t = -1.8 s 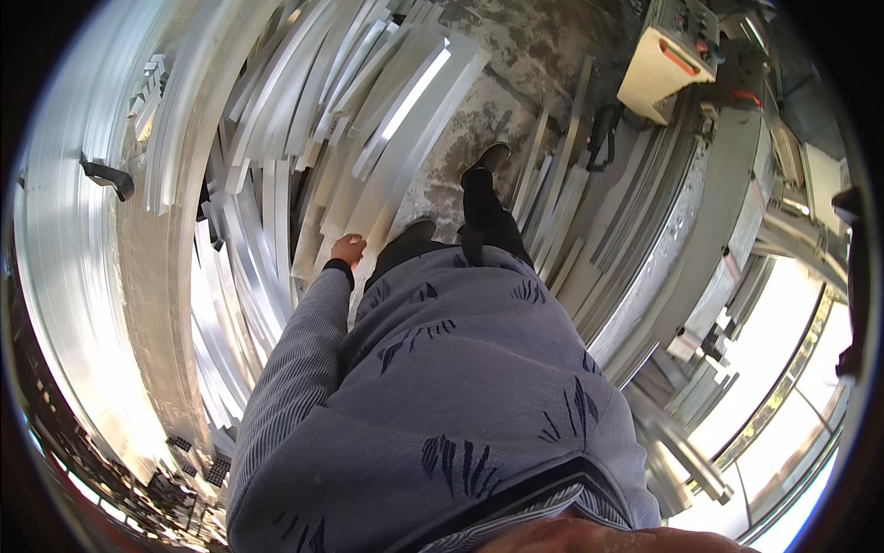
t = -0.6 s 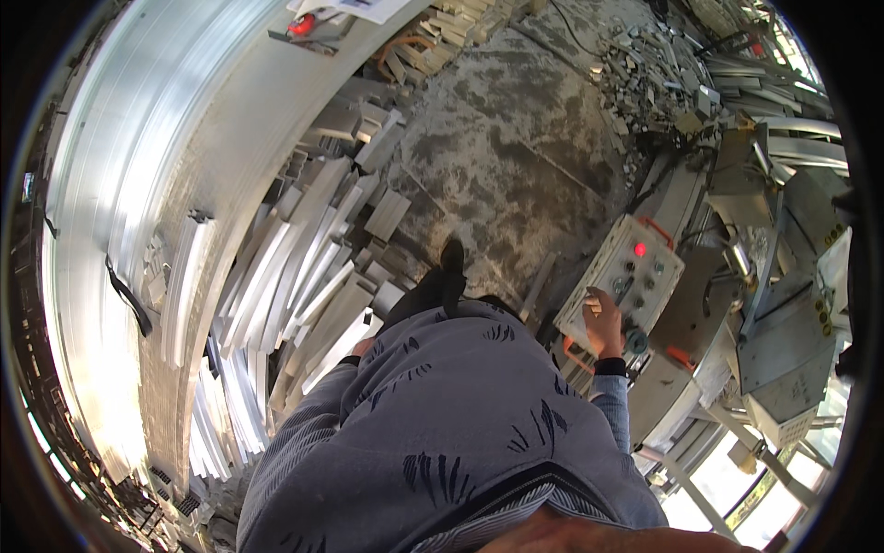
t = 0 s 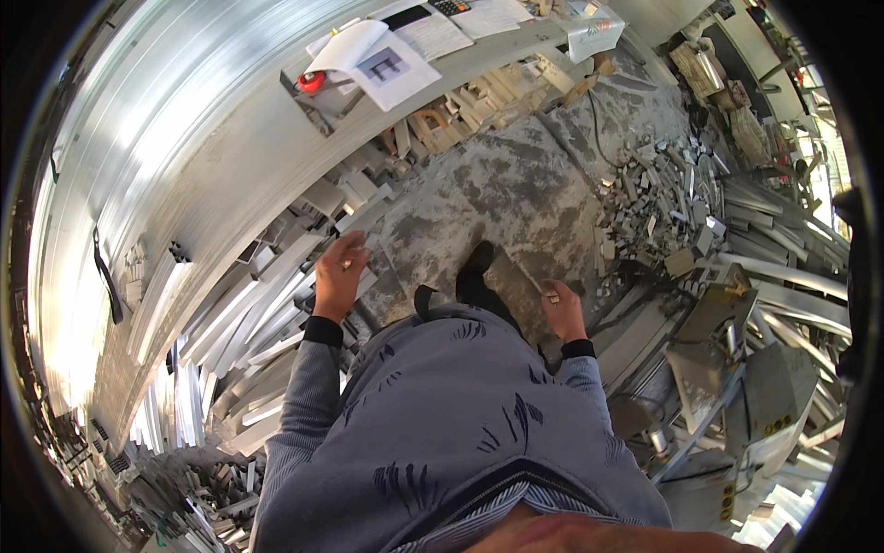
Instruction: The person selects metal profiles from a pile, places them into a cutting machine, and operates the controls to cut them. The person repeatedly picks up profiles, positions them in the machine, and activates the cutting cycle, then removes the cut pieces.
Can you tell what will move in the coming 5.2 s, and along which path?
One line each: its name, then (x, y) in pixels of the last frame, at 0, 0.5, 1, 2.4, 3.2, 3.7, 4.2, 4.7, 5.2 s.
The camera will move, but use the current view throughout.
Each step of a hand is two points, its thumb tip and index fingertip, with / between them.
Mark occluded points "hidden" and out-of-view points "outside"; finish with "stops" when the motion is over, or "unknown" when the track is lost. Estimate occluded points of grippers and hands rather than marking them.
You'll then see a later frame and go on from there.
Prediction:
left hand: (365, 253)/(361, 234) outside unknown
right hand: (548, 295)/(546, 280) (601, 222)/(598, 213) (575, 239)/(576, 237) (582, 206)/(582, 203) (586, 240)/(579, 242) (578, 238)/(578, 239) (554, 285)/(555, 282) (503, 290)/(507, 291) (411, 383)/(413, 383)

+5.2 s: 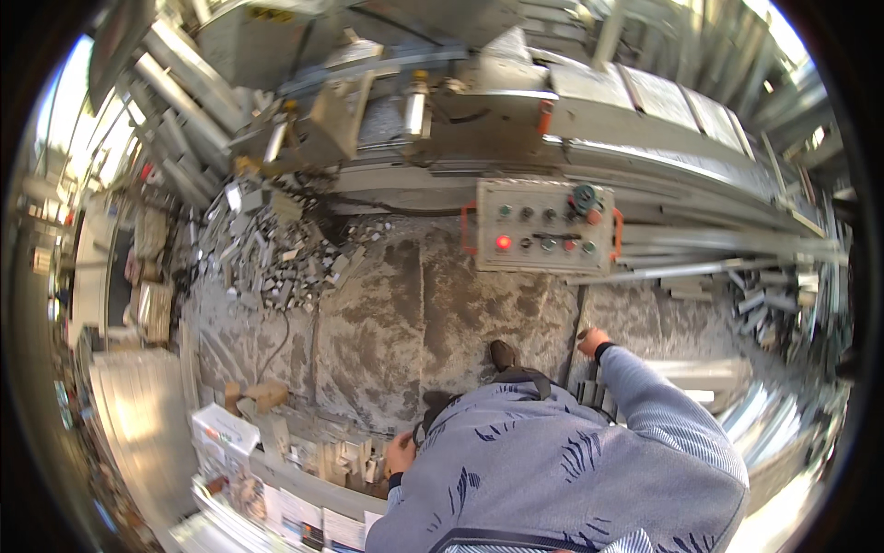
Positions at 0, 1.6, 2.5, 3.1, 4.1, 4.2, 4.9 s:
left hand: (413, 439)/(410, 433) (609, 230)/(610, 229) (665, 217)/(664, 215) (652, 276)/(648, 275) (617, 254)/(611, 241) (620, 252)/(615, 238) (643, 265)/(646, 249)
right hand: (578, 346)/(577, 339) (654, 375)/(652, 371) (684, 333)/(684, 332) (676, 324)/(686, 315) (684, 325)/(692, 323) stops

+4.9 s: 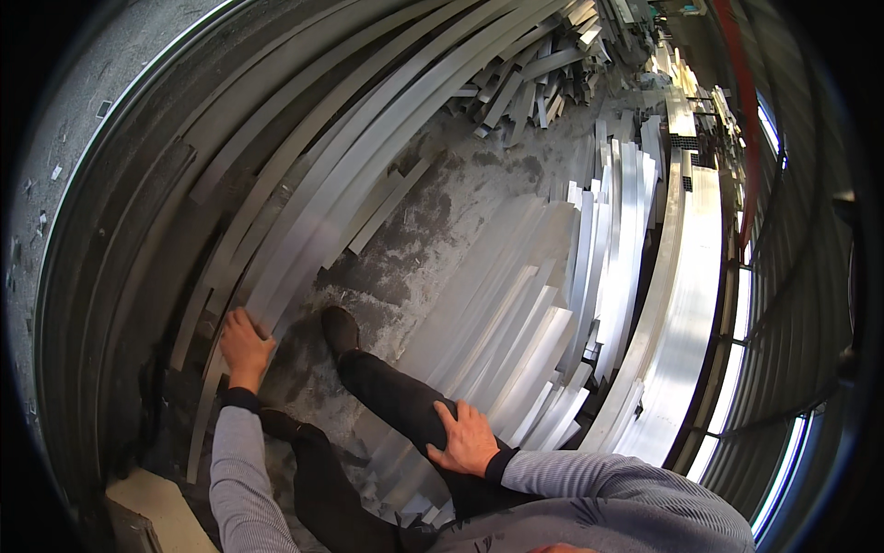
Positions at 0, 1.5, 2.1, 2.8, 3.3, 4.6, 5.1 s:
long silver aluminum profile: (352, 173) (324, 310) (452, 369) (567, 529) hidden hidden hidden
left hand: (267, 335)/(242, 312) (288, 401)/(273, 389) (398, 515)/(368, 508) outside unknown
right hand: (431, 445)/(440, 402) (427, 457)/(430, 416) (450, 425)/(442, 394) (641, 218)/(630, 231) unknown

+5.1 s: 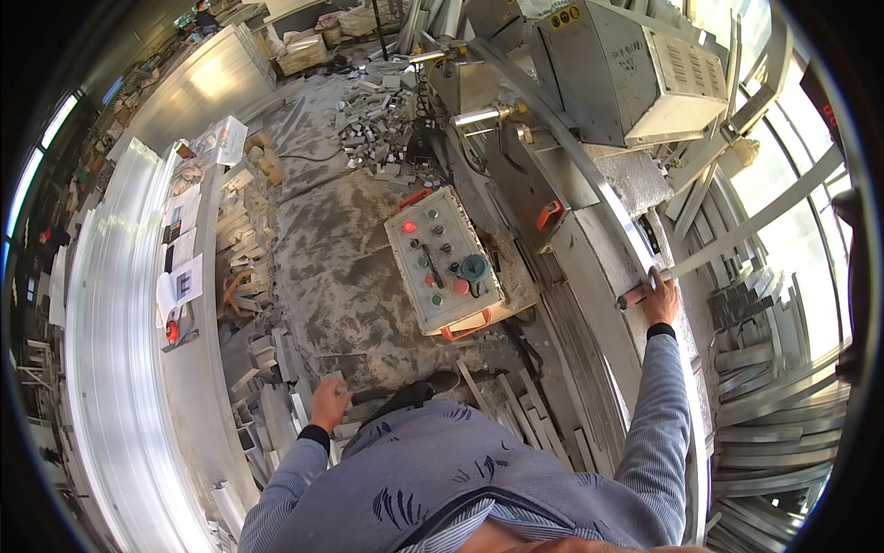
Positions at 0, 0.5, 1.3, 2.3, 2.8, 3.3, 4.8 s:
long silver aluminum profile: (637, 245) (640, 247) (606, 206) (573, 138) (581, 154) (595, 173) (596, 176)
left hand: (351, 394)/(345, 388) (347, 439)/(344, 435) (266, 278)/(265, 280) (333, 148)/(334, 148) (383, 97)/(387, 95) (373, 125)/(374, 126) (380, 139)/(381, 140)
right hand: (648, 286)/(653, 269) (648, 282)/(654, 264) (591, 272)/(604, 263) (539, 159)/(548, 162) (584, 183)/(587, 195) (593, 210)/(601, 213) (608, 200)/(605, 209)

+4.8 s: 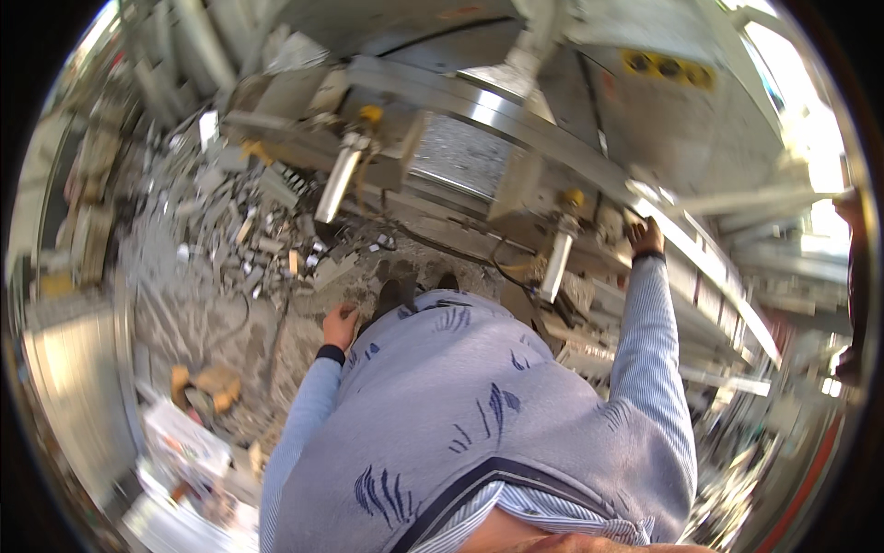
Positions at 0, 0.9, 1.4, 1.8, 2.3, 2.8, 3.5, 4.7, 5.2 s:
long silver aluminum profile: (644, 205) (643, 208) (643, 208) (643, 208) (643, 208) (631, 195) (617, 183) (585, 174) (581, 177)
left hand: (356, 312)/(354, 307) (368, 295)/(362, 289) (373, 381)/(368, 377) (365, 392)/(359, 387) (433, 331)/(424, 326) (498, 149)/(487, 160) (484, 112)/(486, 125) (361, 90)/(338, 80) (340, 81)/(335, 81)
right hand: (653, 216)/(646, 216) (563, 401)/(579, 397) (565, 396)/(571, 395) (566, 392)/(571, 394) (569, 391)/(573, 389) (571, 393)/(576, 393) (576, 400)/(580, 394) (574, 406)/(577, 404) (572, 403)/(576, 402)

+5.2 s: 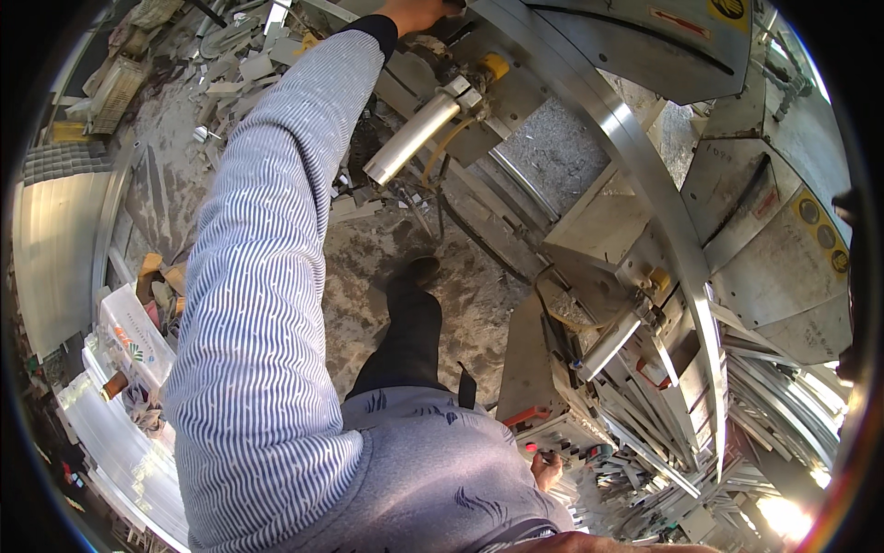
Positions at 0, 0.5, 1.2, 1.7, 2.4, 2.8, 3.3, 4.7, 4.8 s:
long silver aluminum profile: (692, 276) (698, 291) (702, 297) (703, 307) (707, 360) stops
left hand: (463, 10)/(455, 8) (578, 69)/(576, 54) (627, 156)/(656, 149) (623, 153)/(652, 142) (353, 369)/(347, 353) (337, 351)/(334, 336) (292, 373)/(289, 361) (308, 392)/(305, 377) (317, 392)/(315, 375)
right hand: (539, 456)/(543, 455) (538, 454)/(542, 453) (539, 453)/(541, 454) (541, 448)/(543, 454) (526, 460)/(533, 454) (518, 457)/(538, 454) (522, 453)/(548, 454) (549, 451)/(571, 447) (549, 453)/(572, 448)

